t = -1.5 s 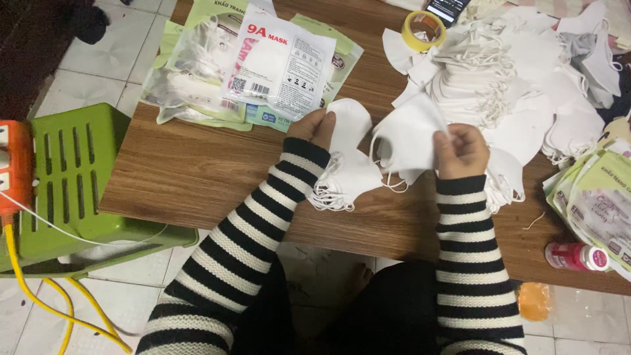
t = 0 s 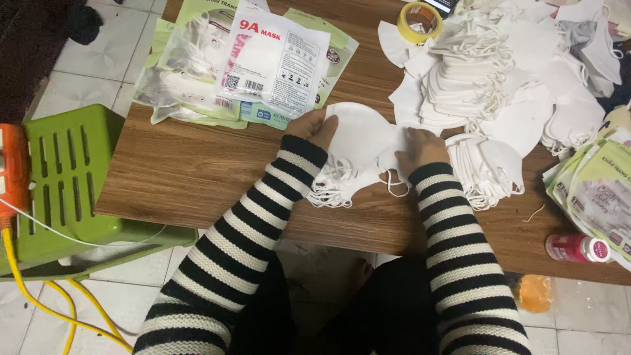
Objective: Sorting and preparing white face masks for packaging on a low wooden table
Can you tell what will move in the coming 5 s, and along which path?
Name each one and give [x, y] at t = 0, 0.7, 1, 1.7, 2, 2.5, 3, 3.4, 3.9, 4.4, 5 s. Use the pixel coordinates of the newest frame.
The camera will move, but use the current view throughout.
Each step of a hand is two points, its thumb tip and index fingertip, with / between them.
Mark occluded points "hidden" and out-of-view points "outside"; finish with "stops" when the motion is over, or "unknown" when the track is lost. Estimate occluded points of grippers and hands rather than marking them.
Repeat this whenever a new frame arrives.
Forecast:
thin stack of white masks: [353, 132] [352, 130] [351, 128] [353, 146] [354, 149] [352, 132] [350, 128] [336, 122] [361, 145] [362, 161] [309, 103]
bundle of white masks with ear loops: [341, 179] [341, 179] [341, 179] [341, 179] [341, 179] [341, 179] [341, 179] [341, 179] [341, 179] [341, 179] [322, 176]
white face mask: [396, 153] [405, 137] [416, 136] [377, 160] [376, 162] [355, 132] [354, 128] hidden hidden hidden hidden
white face mask: hidden hidden hidden [395, 121] [395, 121] [397, 129] [402, 119] [381, 132] [366, 144] [366, 161] hidden
left hand: [332, 118]/[335, 116] [331, 118]/[333, 115] [329, 116]/[331, 111] [349, 133]/[350, 127] [360, 144]/[359, 131] [327, 123]/[338, 106] [330, 116]/[330, 106] [328, 106]/[332, 102] [339, 129]/[339, 120] [349, 137]/[345, 140] [283, 93]/[281, 97]
right hand: [401, 154]/[409, 129] [423, 131]/[435, 124] [438, 126]/[446, 125] [382, 149]/[392, 146] [374, 150]/[384, 145] [404, 144]/[415, 131] [417, 132]/[424, 129] [407, 136]/[408, 132] [435, 121]/[425, 123] [426, 124]/[420, 126] [317, 193]/[320, 162]

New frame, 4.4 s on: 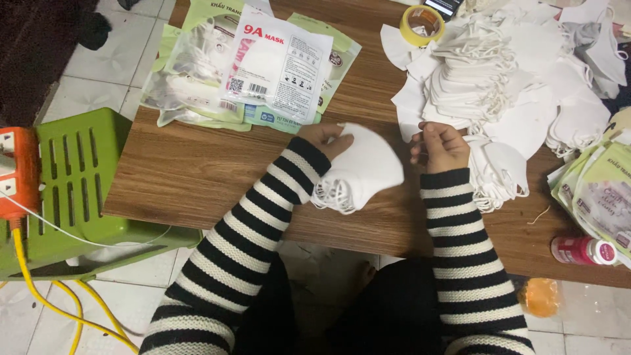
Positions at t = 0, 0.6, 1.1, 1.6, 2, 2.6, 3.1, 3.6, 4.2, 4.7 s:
thin stack of white masks: [366, 162] [314, 104] [329, 116] [332, 125] [333, 130] [326, 140] [328, 144] [336, 142] [337, 149] [340, 159]
bundle of white masks with ear loops: [336, 192] [325, 176] [373, 156] [383, 158] [389, 152] [407, 144] stops
white face mask: hidden hidden hidden hidden hidden hidden hidden [403, 143] [363, 166] [355, 170]
left hand: [353, 137]/[350, 141] [287, 94]/[286, 98] [300, 108]/[305, 101] [306, 117]/[310, 114] [313, 121]/[318, 116] [310, 130]/[311, 124] [308, 128]/[310, 123] [323, 128]/[323, 123] [329, 136]/[334, 133] [336, 141]/[341, 138]
right hand: [431, 124]/[425, 126] [322, 193]/[325, 162] [395, 169]/[388, 146] [405, 144]/[419, 123] [403, 153]/[426, 132] [410, 152]/[422, 140] [402, 153]/[416, 142] [415, 142]/[422, 135] [376, 149]/[382, 143] [365, 155]/[370, 148]

